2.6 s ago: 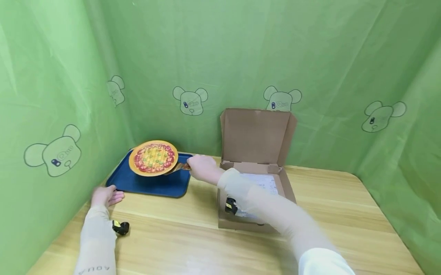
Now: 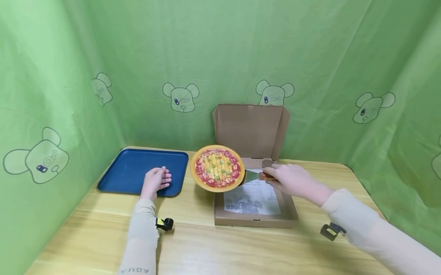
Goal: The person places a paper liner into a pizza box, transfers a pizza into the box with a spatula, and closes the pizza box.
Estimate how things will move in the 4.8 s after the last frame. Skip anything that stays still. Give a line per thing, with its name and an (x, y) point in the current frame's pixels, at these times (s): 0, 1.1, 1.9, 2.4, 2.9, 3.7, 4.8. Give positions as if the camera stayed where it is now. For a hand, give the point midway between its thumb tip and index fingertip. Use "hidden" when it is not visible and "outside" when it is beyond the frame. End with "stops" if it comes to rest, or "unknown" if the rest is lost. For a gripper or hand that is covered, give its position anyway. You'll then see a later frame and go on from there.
round toy pizza: (218, 168) (243, 170) (252, 177) (250, 181) (249, 185) stops
metal spatula with wooden handle: (249, 176) (276, 179) (283, 182) (280, 184) (279, 186) (278, 187) (277, 183)
left hand: (178, 168) (210, 175) (225, 181) stops
right hand: (276, 178) (303, 183) (311, 185) (307, 185) (306, 188) (305, 187) (306, 178)

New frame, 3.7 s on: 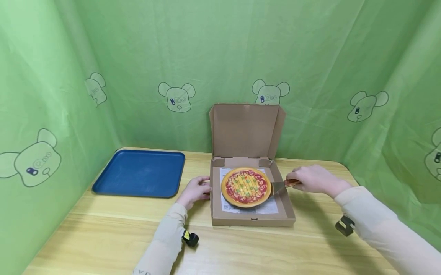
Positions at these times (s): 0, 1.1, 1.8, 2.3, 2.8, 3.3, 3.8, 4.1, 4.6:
metal spatula with wooden handle: (275, 186) (274, 182) (273, 181) (274, 182) (280, 185) (285, 186) (289, 186) (294, 186) (302, 186)
right hand: (302, 185) (302, 177) (301, 174) (307, 174) (318, 174) (324, 175) (330, 175) (335, 175) (345, 175)

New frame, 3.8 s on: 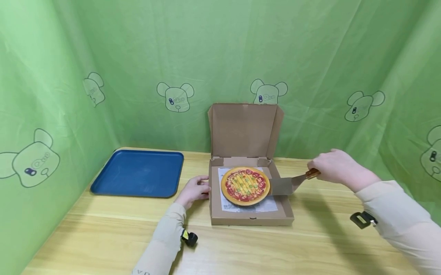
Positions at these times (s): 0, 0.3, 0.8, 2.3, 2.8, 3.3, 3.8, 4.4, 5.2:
metal spatula with wooden handle: (288, 185) (293, 185) (300, 185) (309, 189) (308, 189) (304, 186) (289, 179) (254, 174) (219, 173)
left hand: (221, 182) (221, 182) (221, 182) (220, 180) (220, 181) (212, 172) (192, 162) (164, 159) (132, 171)
right hand: (328, 174) (333, 174) (343, 174) (353, 188) (352, 190) (348, 187) (332, 182) (295, 177) (258, 175)

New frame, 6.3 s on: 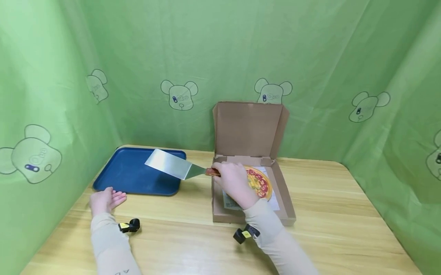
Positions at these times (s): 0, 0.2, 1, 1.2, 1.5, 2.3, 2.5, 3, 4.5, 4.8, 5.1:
metal spatula with wooden handle: (183, 169) (176, 166) (167, 159) (168, 160) (165, 164) (165, 169) (165, 170) (166, 169) (170, 167) stops
left hand: (127, 188) (129, 188) (130, 188) (130, 189) (130, 189) (130, 189) (130, 189) (130, 188) (133, 172) (140, 162) (153, 153)
right hand: (223, 172) (215, 170) (203, 160) (200, 160) (194, 164) (191, 170) (192, 171) (191, 171) (222, 151) (235, 149) (249, 150)

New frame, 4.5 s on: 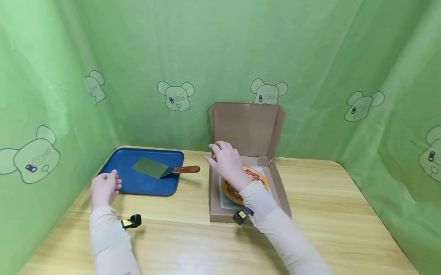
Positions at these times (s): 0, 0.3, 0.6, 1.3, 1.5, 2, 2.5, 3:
left hand: (130, 173) (138, 163) (150, 153) (193, 141) (204, 135) (217, 119) (225, 117) (224, 117)
right hand: (219, 151) (231, 149) (245, 149) (274, 148) (281, 146) (293, 123) (289, 121) (289, 125)

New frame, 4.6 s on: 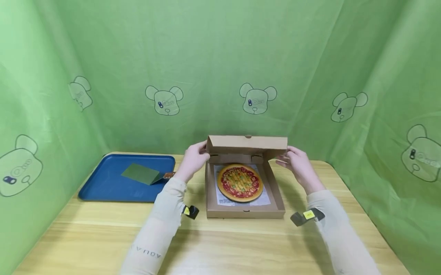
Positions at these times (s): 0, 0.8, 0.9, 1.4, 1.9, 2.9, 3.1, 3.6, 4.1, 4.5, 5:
cardboard pizza box: (245, 174) (245, 183) stops
left hand: (220, 147) (223, 180) (225, 181) (222, 183) (221, 187) (218, 191) (217, 195) (220, 198) stops
right hand: (291, 150) (290, 174) (289, 176) (286, 178) (288, 181) (294, 185) (296, 192) (293, 200) (293, 199) stops

